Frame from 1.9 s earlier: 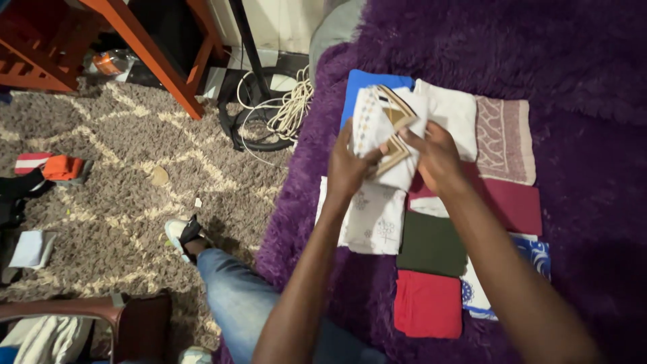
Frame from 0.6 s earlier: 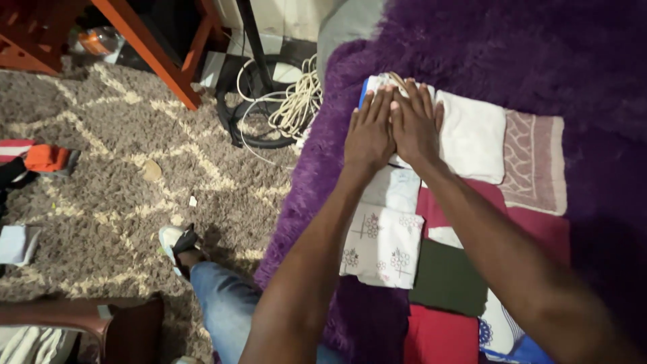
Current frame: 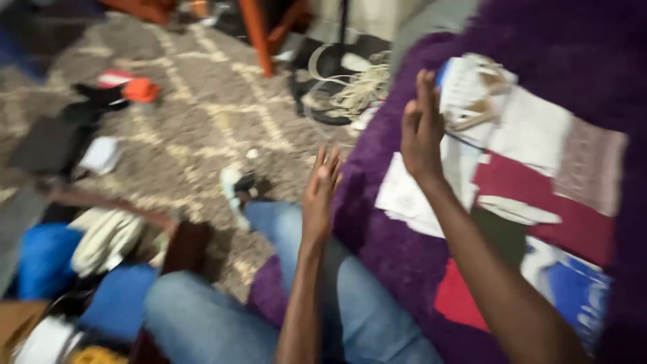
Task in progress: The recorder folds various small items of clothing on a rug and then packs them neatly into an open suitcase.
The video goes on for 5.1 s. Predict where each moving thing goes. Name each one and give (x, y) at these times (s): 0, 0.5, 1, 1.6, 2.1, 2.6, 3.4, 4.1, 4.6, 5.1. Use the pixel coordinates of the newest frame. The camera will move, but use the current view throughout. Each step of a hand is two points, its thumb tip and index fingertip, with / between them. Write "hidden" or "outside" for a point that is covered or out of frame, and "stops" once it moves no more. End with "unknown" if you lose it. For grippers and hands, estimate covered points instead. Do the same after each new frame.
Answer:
left hand: (328, 169)/(324, 148) (177, 248)/(198, 216) (132, 275)/(166, 225) (353, 213)/(401, 179) (418, 213)/(459, 191) (318, 221)/(350, 183) (109, 261)/(118, 234) (30, 289)/(46, 287) (57, 330)/(65, 356) (82, 349)/outside
right hand: (411, 107)/(425, 77) (217, 202)/(213, 181) (190, 213)/(201, 187) (515, 217)/(469, 176) (555, 241)/(512, 201) (439, 208)/(399, 185) (142, 214)/(137, 225) (35, 290)/(50, 312) (58, 314)/(64, 317) (76, 271)/(68, 268)

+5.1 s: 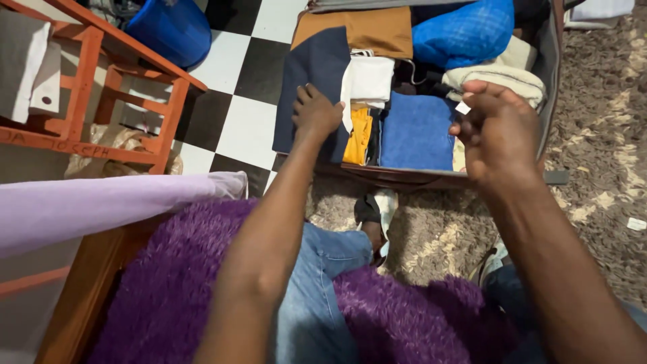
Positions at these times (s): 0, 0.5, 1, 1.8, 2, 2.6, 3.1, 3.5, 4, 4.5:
left hand: (342, 103)/(303, 83) (480, 108)/(478, 100) (488, 112)/(483, 123) (506, 129)/(506, 113) (505, 134)/(503, 119) (508, 135)/(506, 122) (514, 137)/(503, 131) (516, 142)/(504, 127) (519, 151)/(507, 131) (528, 166)/(525, 132)
right hand: (469, 99)/(471, 87) (494, 84)/(468, 96) (501, 97)/(476, 101) (511, 99)/(491, 94) (518, 102)/(494, 100) (513, 108)/(496, 106) (523, 110)/(503, 106) (528, 111)/(506, 104) (537, 112)/(510, 100) (540, 113)/(510, 95)

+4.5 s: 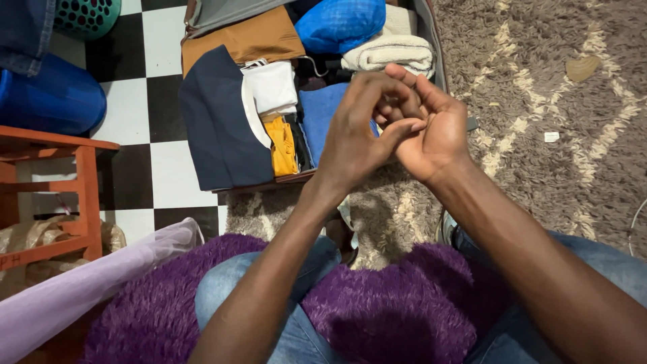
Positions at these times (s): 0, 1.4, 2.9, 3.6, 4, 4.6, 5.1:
cream fleece pants with black waistband: (389, 55) (389, 55) (364, 4) (236, 126) (292, 123) (320, 121) (370, 91)
left hand: (423, 130)/(409, 100) (399, 108)/(388, 110) (340, 3)/outside (224, 145)/(210, 122) (237, 149)/(263, 116) (263, 114)/(281, 100) (317, 122)/(288, 67)
right hand: (423, 77)/(391, 71) (425, 77)/(414, 73) outside (400, 65)/(394, 71) (474, 31)/(420, 52) (380, 98)/(406, 110) (385, 86)/(396, 72)

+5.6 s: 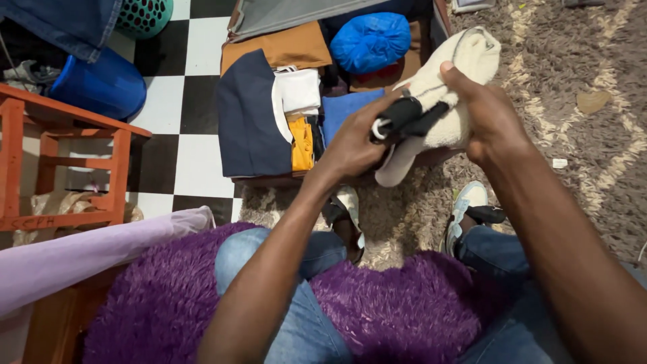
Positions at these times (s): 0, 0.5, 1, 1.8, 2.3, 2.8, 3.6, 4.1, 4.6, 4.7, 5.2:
cream fleece pants with black waistband: (440, 99) (421, 96) (418, 109) (424, 114) (430, 116) (422, 114) (414, 104) (423, 110) (421, 115) (422, 113) (442, 103)
left hand: (395, 140)/(407, 87) (395, 114)/(394, 100) (288, 86)/(297, 86) (308, 99)/(309, 95) (329, 102)/(327, 91) (358, 107)/(354, 96) (396, 103)/(382, 75) (343, 80)/(365, 79) (370, 93)/(369, 94) (374, 92)/(367, 83) (383, 105)/(387, 92)
right hand: (444, 69)/(435, 79) (402, 110)/(432, 79) (530, 72)/(517, 87) (534, 78)/(523, 80) (523, 83)/(515, 79) (469, 97)/(464, 97) (407, 95)/(415, 100) (433, 106)/(454, 86) (487, 86)/(475, 85) (489, 89)/(477, 88) (520, 78)/(501, 77)

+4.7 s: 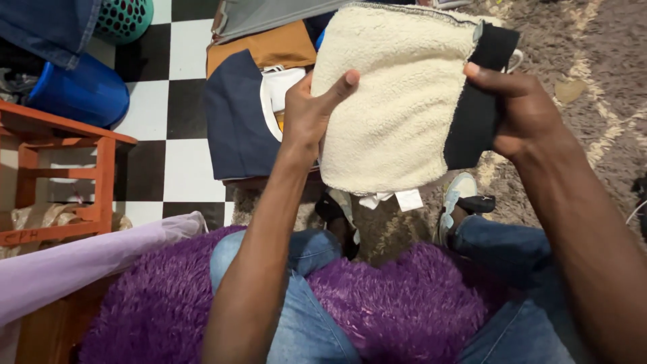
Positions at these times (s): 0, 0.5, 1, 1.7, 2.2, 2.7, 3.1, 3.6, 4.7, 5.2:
cream fleece pants with black waistband: (406, 99) (425, 85) (401, 107) (434, 119) outside outside outside outside outside outside
left hand: (355, 80)/(349, 72) (365, 93)/(370, 80) (393, 146)/(397, 103) (390, 158)/(397, 103) (493, 323)/(534, 329) outside (555, 316)/(539, 254) (518, 273)/(480, 251) outside outside
right hand: (472, 70)/(461, 70) (503, 57)/(484, 58) (423, 122)/(449, 27) (460, 134)/(450, 105) outside outside outside outside/(590, 294) outside outside

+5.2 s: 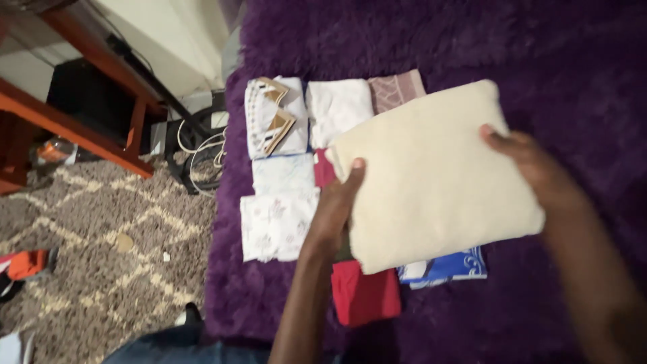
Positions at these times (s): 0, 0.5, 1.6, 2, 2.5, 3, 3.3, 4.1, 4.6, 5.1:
cream fleece pants with black waistband: (435, 174) (479, 96) (486, 77) (487, 83) (393, 118) hidden hidden hidden hidden hidden
left hand: (358, 163)/(376, 175) (437, 102)/(433, 99) (477, 119)/(460, 78) (424, 146)/(397, 112) (211, 243)/(154, 223) outside outside outside outside outside
right hand: (483, 131)/(460, 142) (502, 91)/(536, 71) (465, 74)/(471, 48) (467, 76)/(474, 53) (270, 199)/(264, 169) outside outside outside outside outside

